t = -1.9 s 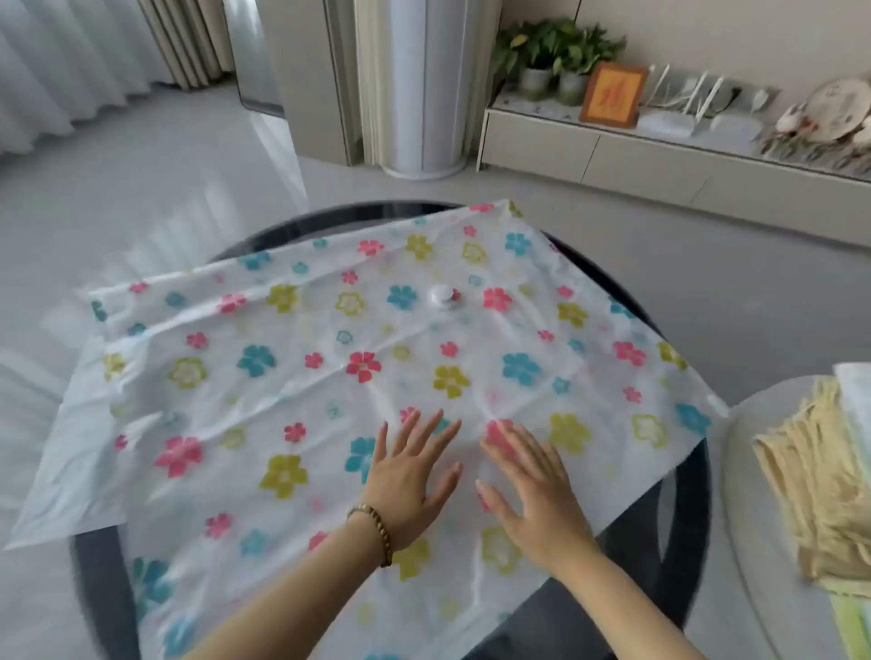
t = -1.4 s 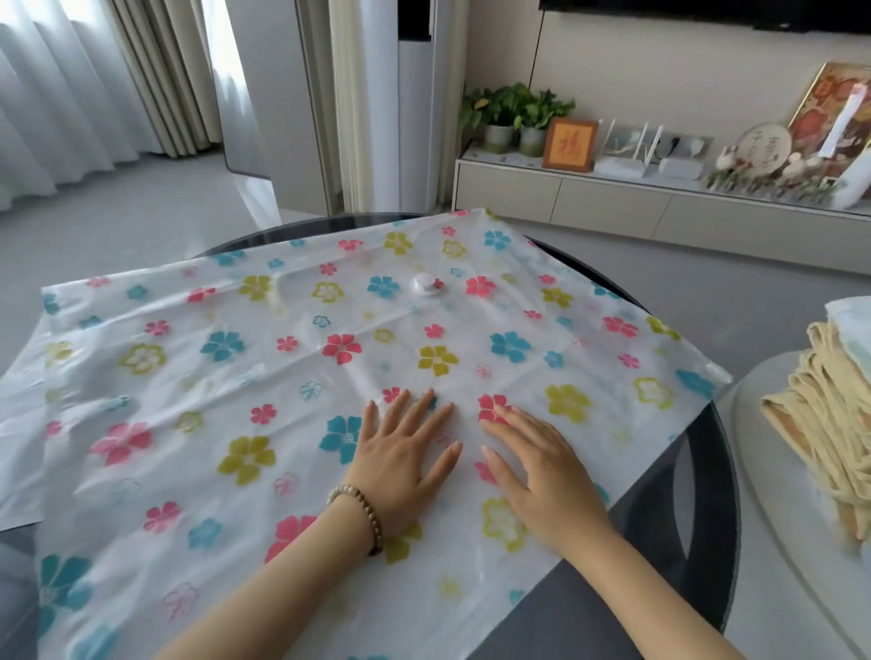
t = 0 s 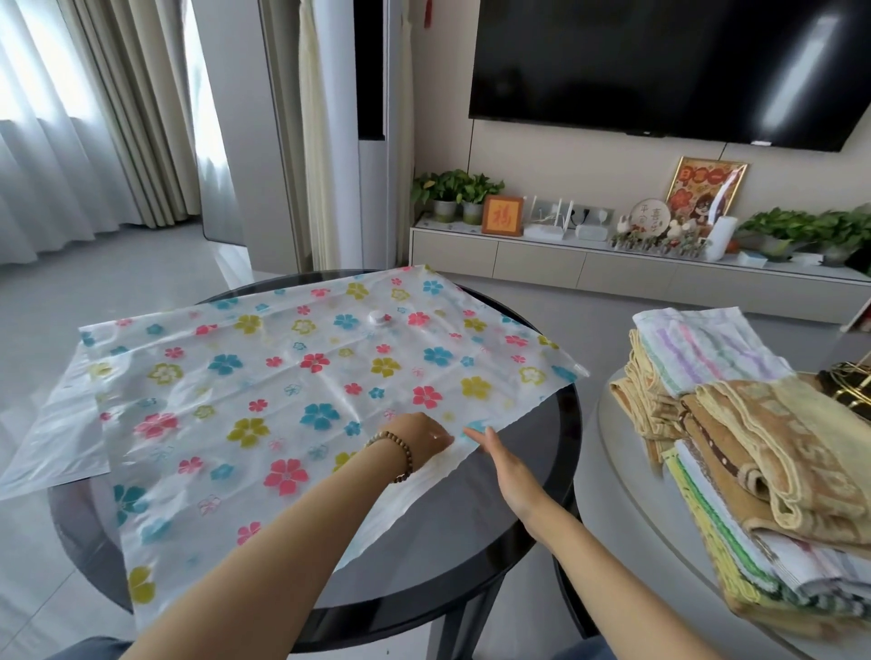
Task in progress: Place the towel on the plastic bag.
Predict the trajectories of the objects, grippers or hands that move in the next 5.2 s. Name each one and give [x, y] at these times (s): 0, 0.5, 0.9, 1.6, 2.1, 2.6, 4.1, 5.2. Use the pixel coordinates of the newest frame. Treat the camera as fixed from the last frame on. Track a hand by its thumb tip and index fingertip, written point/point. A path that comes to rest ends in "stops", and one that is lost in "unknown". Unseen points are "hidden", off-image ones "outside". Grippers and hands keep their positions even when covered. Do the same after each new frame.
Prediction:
floral plastic vacuum bag: [306, 401] [318, 393] [375, 381] [424, 364] [418, 362] [387, 373] [307, 405] [376, 390]
white towel with pastel stripes: [708, 347] [708, 347] [708, 347] [683, 355] [694, 346] [669, 296] [470, 374] [538, 336]
left hand: [450, 434]/[442, 438] [477, 328]/[486, 344] [546, 312]/[553, 328] [558, 321]/[565, 333] [559, 324]/[566, 336] [519, 333]/[530, 349] [421, 302]/[442, 324] [514, 363]/[526, 379]
right hand: [487, 423]/[461, 422] [545, 373]/[515, 384] [688, 313]/[686, 308] [719, 346]/[759, 352] [744, 323]/[759, 324] [714, 261]/[712, 263] [465, 384]/[465, 389] [812, 405]/[826, 381]

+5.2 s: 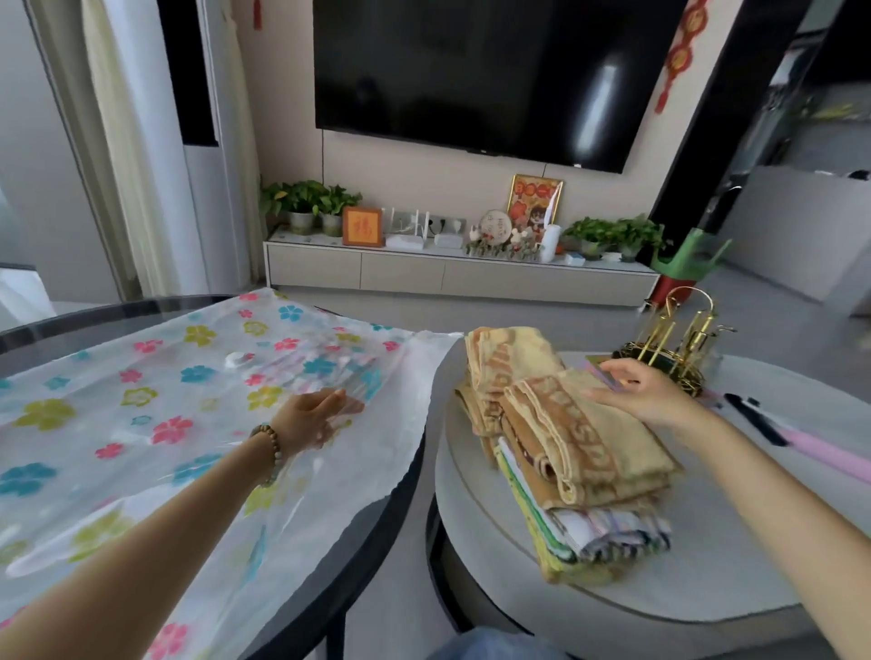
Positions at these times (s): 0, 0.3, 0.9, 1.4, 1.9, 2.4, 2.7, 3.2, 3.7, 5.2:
floral plastic vacuum bag: [191, 442] [224, 440] [229, 438] [164, 469] [17, 466] [8, 440] outside [88, 444] [217, 460] [57, 442]
yellow towel with brown lettered band: [588, 433] [583, 433] [581, 423] [495, 396] [322, 395] [321, 398] [312, 380] [276, 386] stops
brown folded towels: [544, 476] [544, 476] [544, 476] [544, 476] [544, 476] [544, 476] [544, 476] [544, 476] [574, 445] [320, 373]
left hand: [341, 390]/[357, 404] [352, 391]/[370, 405] [353, 388]/[371, 403] [286, 336]/[314, 354] [201, 284]/[243, 299] [226, 316]/[264, 340] [237, 325]/[268, 345] [300, 348]/[324, 369] [337, 366]/[358, 383] [214, 281]/[258, 295]
right hand: [580, 393]/[593, 370] [590, 411]/[615, 408] [581, 414]/[593, 401] [503, 383]/[480, 377] [330, 389]/[330, 389] [297, 443]/[298, 424] [282, 407]/[285, 389] [453, 408]/[441, 393] [593, 426]/[601, 430] [354, 364]/[353, 363]

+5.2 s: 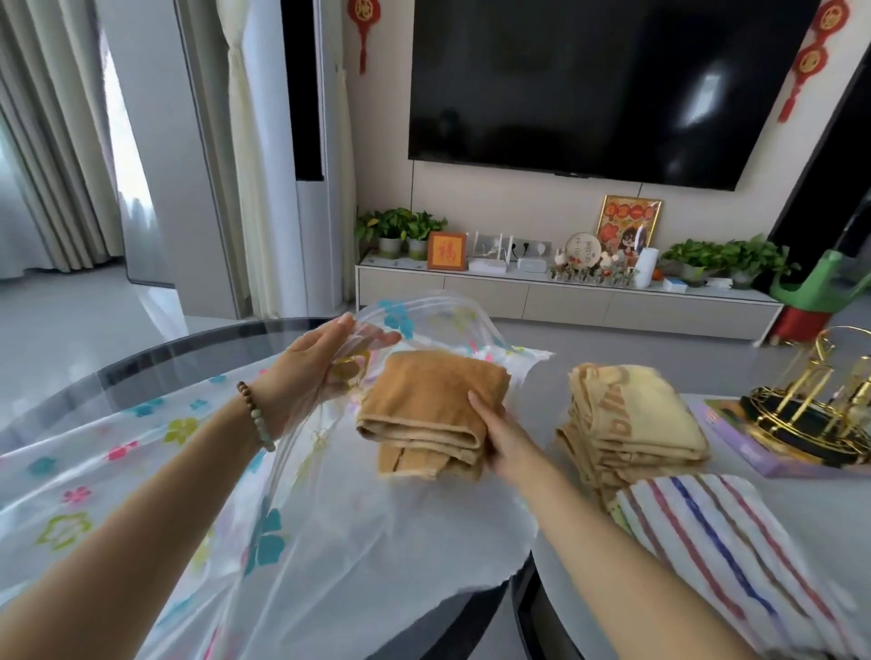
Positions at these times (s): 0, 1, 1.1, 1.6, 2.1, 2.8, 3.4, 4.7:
floral plastic vacuum bag: [265, 497] [263, 463] [264, 486] [348, 540] [451, 553] [451, 553] [451, 553] [234, 502]
brown folded towels: [433, 408] [414, 407] stops
white towel with red and blue stripes: [735, 558] [735, 558] [735, 558] [739, 565] [744, 565] [755, 514] [645, 525] [408, 468]
left hand: [352, 317]/[387, 331] [373, 351]/[407, 376] [396, 368]/[421, 390] [478, 436]/[482, 456] [683, 530]/[651, 544] [741, 476]/[713, 462] [525, 573]/[480, 486] [359, 352]/[387, 376]
right hand: [463, 399]/[458, 396] [437, 429]/[448, 415] [463, 442]/[458, 427] [712, 527]/[725, 498] [733, 535]/[742, 510] [813, 487]/[733, 472] [658, 485]/[643, 474] [398, 500]/[427, 432]

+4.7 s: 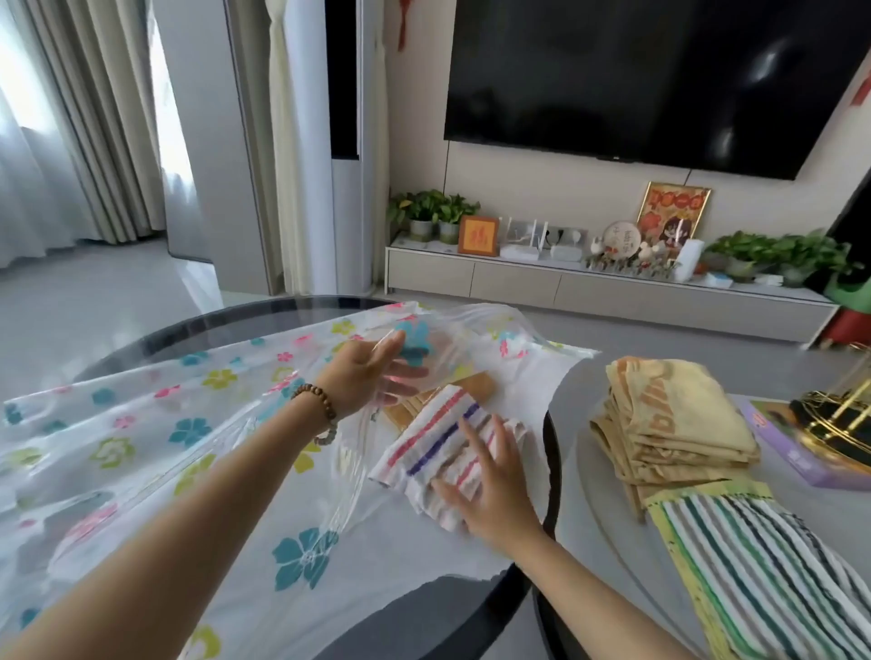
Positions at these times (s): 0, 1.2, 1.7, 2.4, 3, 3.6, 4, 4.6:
floral plastic vacuum bag: [279, 469] [418, 408] [418, 408] [418, 408] [418, 408] [248, 467] [261, 458] [274, 447]
white towel with red and blue stripes: [442, 449] [412, 397] stops
yellow towel with orange lettering: [676, 408] [676, 408] [684, 405] [678, 393] [575, 466] [573, 567] [441, 442] [455, 407]
left hand: [400, 330]/[427, 355] [494, 406]/[493, 395] [644, 394]/[617, 389] [614, 405]/[609, 397] [448, 567]/[429, 478] [406, 473]/[414, 486] [374, 332]/[395, 341] [391, 351]/[415, 339]
right hand: [432, 479]/[462, 415] [594, 460]/[582, 460] [736, 403]/[750, 399] [685, 373]/[673, 382] [601, 449]/[565, 446] [618, 544]/[558, 516] [467, 413]/[447, 422] [437, 425]/[436, 403]

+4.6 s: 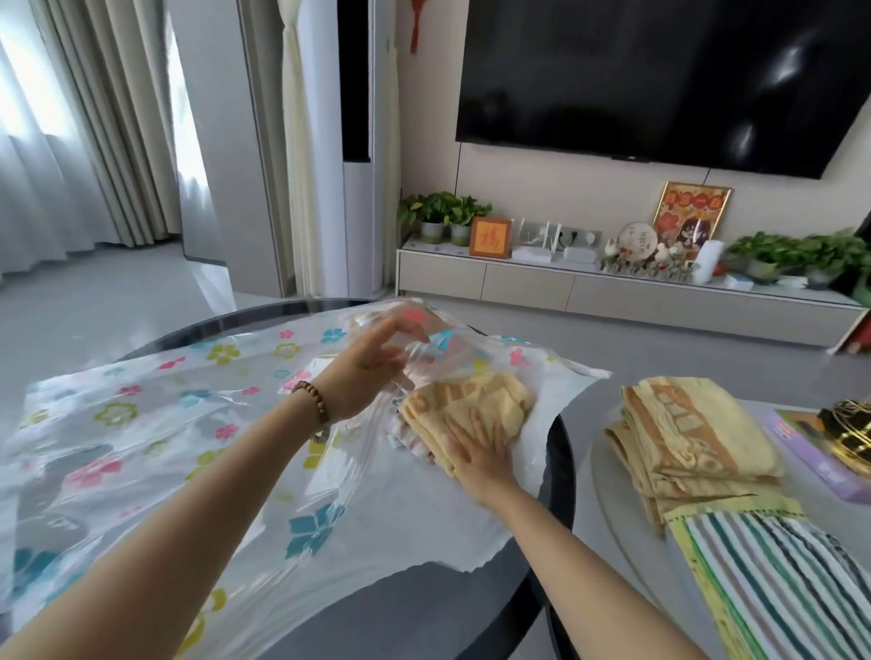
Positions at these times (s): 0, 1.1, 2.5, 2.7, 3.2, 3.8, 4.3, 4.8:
floral plastic vacuum bag: [279, 456] [386, 466] [307, 454] [304, 449] [353, 459] [372, 465] [319, 496] [259, 511]
yellow towel with orange lettering: [465, 415] [532, 452] stops
green and white striped towel: [789, 585] [802, 608] [469, 392] [487, 408] [446, 408] stops
yellow and green checked towel: [708, 544] [708, 544] [708, 544] [708, 544] [708, 544] [798, 607] [568, 490] [404, 537]
left hand: [399, 358]/[424, 345] [565, 482]/[543, 458] [416, 350]/[437, 317] [449, 396]/[471, 364] [513, 465]/[533, 438] [522, 464]/[522, 434] [431, 374]/[458, 347] [322, 397]/[347, 369]
right hand: [447, 433]/[446, 410] [795, 585]/outside [494, 377]/[512, 377] [510, 404]/[518, 396] [740, 513]/[756, 487] [790, 587]/[809, 579] [610, 469]/[578, 454] [415, 545]/[397, 535]

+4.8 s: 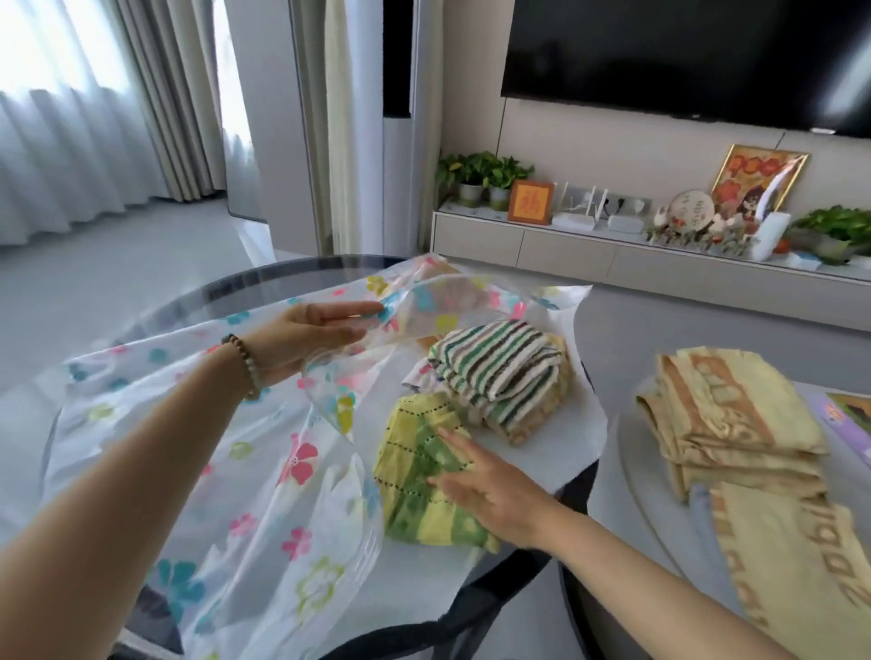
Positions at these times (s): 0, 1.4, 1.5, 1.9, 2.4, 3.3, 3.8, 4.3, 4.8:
floral plastic vacuum bag: [299, 435] [297, 407] [298, 409] [386, 413] [407, 413] [302, 443] [251, 435] [259, 425] [279, 408]
yellow and green checked towel: [429, 476] [351, 364] stops
yellow towel with orange border: [796, 572] [796, 572] [796, 572] [796, 572] [801, 591] [538, 466] [357, 463] [353, 394] [365, 400]
left hand: [359, 336]/[384, 313] [410, 343]/[433, 319] [449, 366]/[469, 342] [550, 415]/[560, 378] [566, 438]/[569, 399] [384, 347]/[400, 307] [324, 302]/[354, 265] [331, 334]/[363, 296] [374, 345]/[398, 307]
right hand: [440, 478]/[423, 472] [468, 460]/[450, 414] [549, 465]/[534, 421] [795, 541]/[825, 505] [789, 571]/[850, 576] [562, 440]/[532, 428] [368, 450]/[423, 409] [296, 452]/[306, 416] [373, 460]/[360, 425]

